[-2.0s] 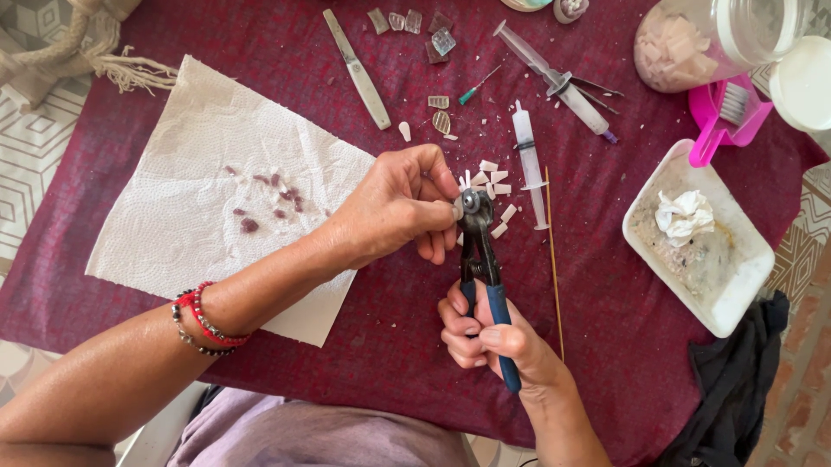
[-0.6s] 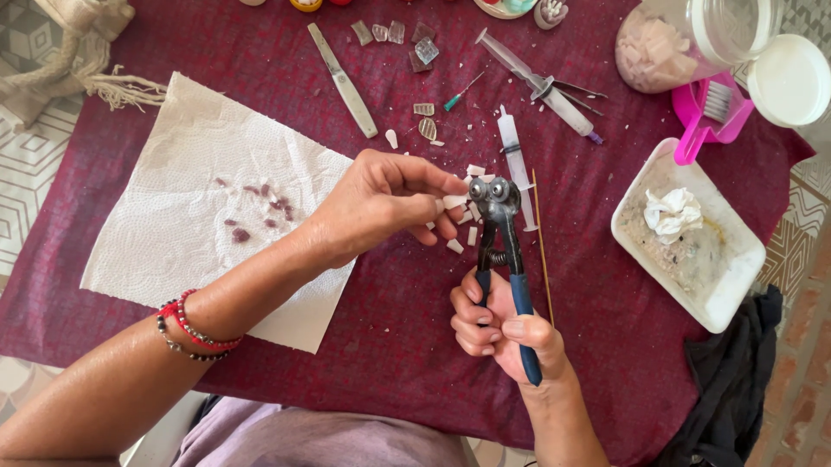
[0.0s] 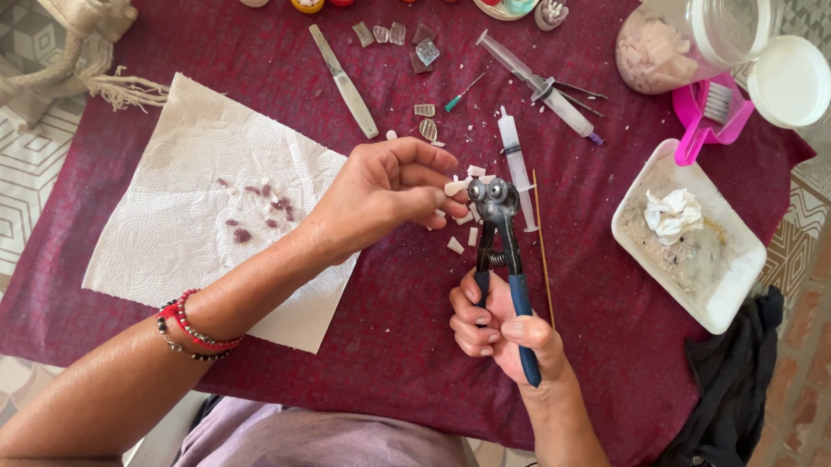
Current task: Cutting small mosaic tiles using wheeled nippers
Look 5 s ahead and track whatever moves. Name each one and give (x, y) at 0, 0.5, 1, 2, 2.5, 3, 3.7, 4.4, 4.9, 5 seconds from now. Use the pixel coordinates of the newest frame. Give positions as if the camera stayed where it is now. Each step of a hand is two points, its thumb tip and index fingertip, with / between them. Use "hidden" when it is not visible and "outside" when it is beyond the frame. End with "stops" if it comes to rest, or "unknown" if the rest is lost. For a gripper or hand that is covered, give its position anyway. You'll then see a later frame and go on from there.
wheeled nippers with blue handles: (500, 249) (495, 253) (482, 256) (474, 259) (502, 250) (509, 246) (517, 251) (503, 261) (510, 255) (506, 255)
small pale pink mosaic tile: (454, 188) (451, 187) (459, 202) (453, 202) (456, 196) (464, 198) (372, 129) (404, 142) stops
left hand: (440, 200)/(456, 174) (451, 191)/(456, 183) (457, 201)/(452, 200) (453, 204)/(451, 199) (461, 211)/(467, 193) (432, 209)/(468, 180) (386, 97)/(393, 97) (391, 115)/(415, 123) (413, 146)/(413, 104) (410, 147)/(410, 110)
right hand: (507, 327)/(477, 303) (502, 331)/(473, 304) (494, 339)/(464, 310) (469, 330)/(461, 314) (511, 327)/(481, 305) (517, 321)/(484, 299) (514, 330)/(488, 302) (500, 342)/(476, 311) stops

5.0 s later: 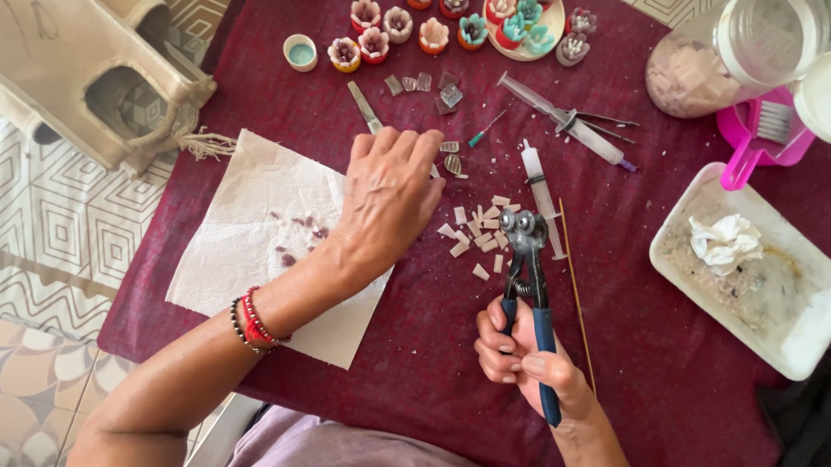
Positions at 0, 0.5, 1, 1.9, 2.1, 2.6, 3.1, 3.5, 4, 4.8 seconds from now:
wheeled nippers with blue handles: (527, 279) (529, 277) (505, 278) stops
small pale pink mosaic tile: (434, 171) (454, 197) (478, 228) (477, 231) (477, 230) (477, 230) (476, 233) (475, 232) (481, 230) (475, 227)
left hand: (437, 178)/(435, 145) (468, 175)/(470, 172) (485, 230)/(476, 218) (483, 234)/(471, 228) (483, 233)/(471, 226) (477, 236)/(470, 226) (476, 240)/(471, 231) (478, 236)/(468, 229) stops
right hand: (522, 361)/(501, 331) (522, 360)/(502, 329) (512, 358)/(487, 331) (498, 361)/(482, 334) (496, 362)/(482, 333) (493, 361)/(482, 335) (494, 361)/(487, 336) (481, 349)/(486, 336) (507, 358)/(483, 334) (496, 353)/(493, 335)

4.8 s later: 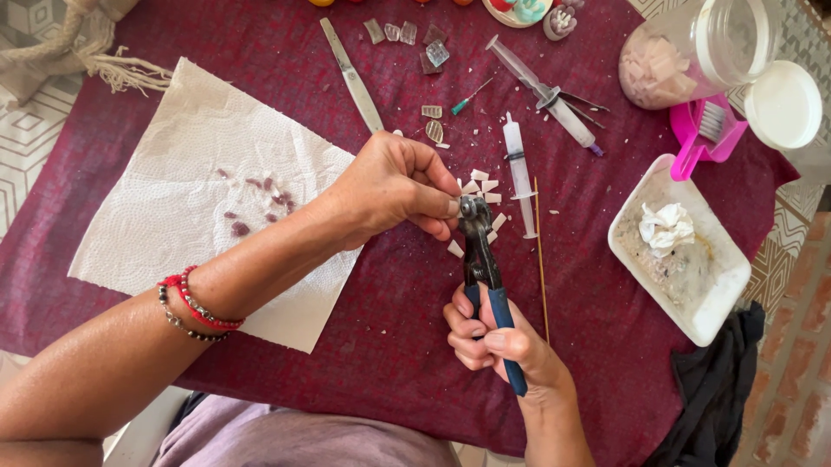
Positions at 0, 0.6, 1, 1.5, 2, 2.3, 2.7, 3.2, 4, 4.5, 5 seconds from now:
wheeled nippers with blue handles: (480, 262) (485, 260) (482, 261) (481, 260) (484, 261) (484, 260) (482, 262) (492, 258) (517, 251) (515, 251) (489, 262)
small pale pink mosaic tile: (458, 205) (459, 204) (458, 203) (457, 203) (458, 203) (457, 199) (457, 201) (463, 200) (472, 184) (475, 189) (463, 203)
left hand: (461, 211)/(455, 200) (460, 208)/(456, 196) (460, 204)/(452, 196) (460, 204)/(451, 195) (462, 205)/(453, 196) (459, 202)/(451, 194) (460, 202)/(449, 192) (468, 204)/(459, 196) (472, 176)/(462, 174) (474, 186)/(475, 184) (455, 205)/(468, 201)
right hand: (477, 335)/(470, 317) (499, 338)/(464, 314) (490, 337)/(465, 317) (486, 336)/(468, 315) (498, 339)/(461, 316) (498, 342)/(462, 316) (492, 339)/(466, 317) (505, 332)/(476, 313) (526, 328)/(491, 302) (527, 328)/(490, 303) (506, 343)/(471, 316)

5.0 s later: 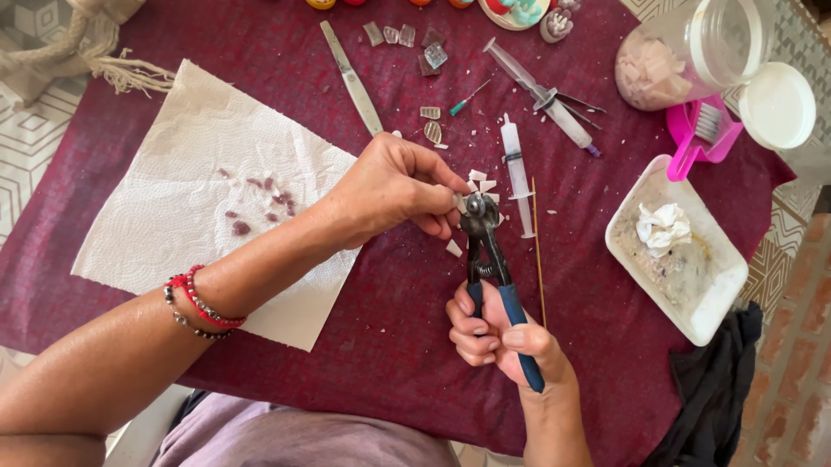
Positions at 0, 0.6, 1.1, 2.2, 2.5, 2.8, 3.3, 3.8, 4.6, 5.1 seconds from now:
wheeled nippers with blue handles: (487, 261) (481, 260) (521, 249) (491, 260) stops
small pale pink mosaic tile: (461, 202) (456, 203) (460, 174) (470, 200) stops
left hand: (454, 204)/(467, 200) (445, 204)/(462, 199) (461, 165)/(457, 167) (473, 210)/(467, 195) (473, 211)/(465, 198) stops
right hand: (504, 340)/(470, 314) (487, 334)/(472, 315) (526, 325)/(493, 299) (500, 338)/(467, 310) stops

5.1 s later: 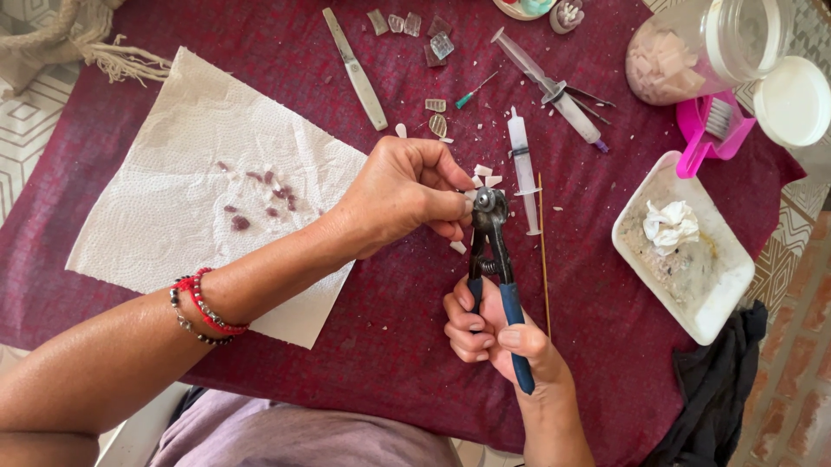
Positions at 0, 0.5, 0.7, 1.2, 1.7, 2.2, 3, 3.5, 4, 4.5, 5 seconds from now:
left hand: (479, 205)/(466, 193) (476, 202)/(463, 193) (477, 206)/(465, 196) (472, 211)/(468, 196) (469, 213)/(468, 199) (475, 209)/(472, 187) (473, 211)/(467, 200) (474, 214)/(468, 201) (470, 214)/(468, 201) stops
right hand: (501, 339)/(468, 310) (489, 335)/(470, 309) (479, 326)/(475, 312) (513, 338)/(472, 312) (510, 337)/(475, 313) (520, 334)/(473, 312) (510, 337)/(473, 312) (497, 343)/(467, 315) (492, 344)/(466, 315) (494, 342)/(463, 316) (489, 338)/(463, 316)

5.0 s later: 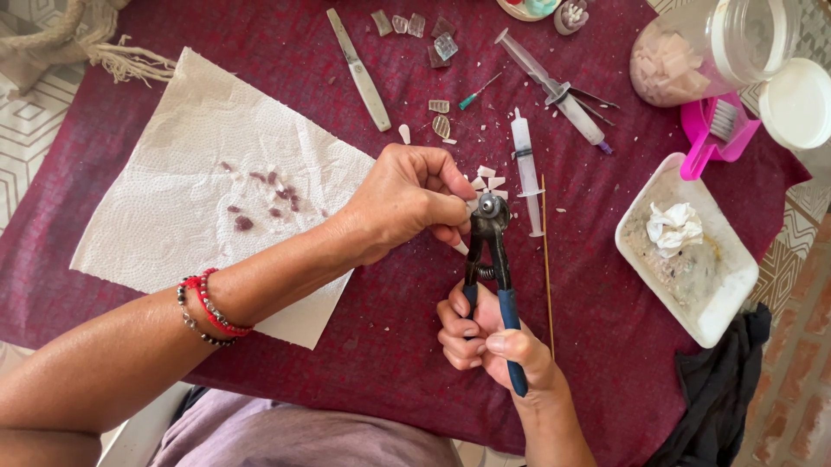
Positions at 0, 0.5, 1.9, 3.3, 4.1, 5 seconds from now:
wheeled nippers with blue handles: (490, 262) (497, 259) (491, 260) (490, 260) (515, 255) (525, 262)
small pale pink mosaic tile: (471, 205) (474, 203) (474, 202) (473, 203) (485, 200) (479, 165)
left hand: (467, 217)/(465, 201) (473, 217)/(469, 197) (481, 210)/(471, 197) (478, 213)/(466, 200) (488, 213)/(477, 174) (469, 141)/(493, 158)
right hand: (490, 340)/(465, 317) (508, 339)/(474, 317) (497, 341)/(467, 312) (496, 343)/(465, 313) (527, 334)/(490, 307) (530, 344)/(495, 312)

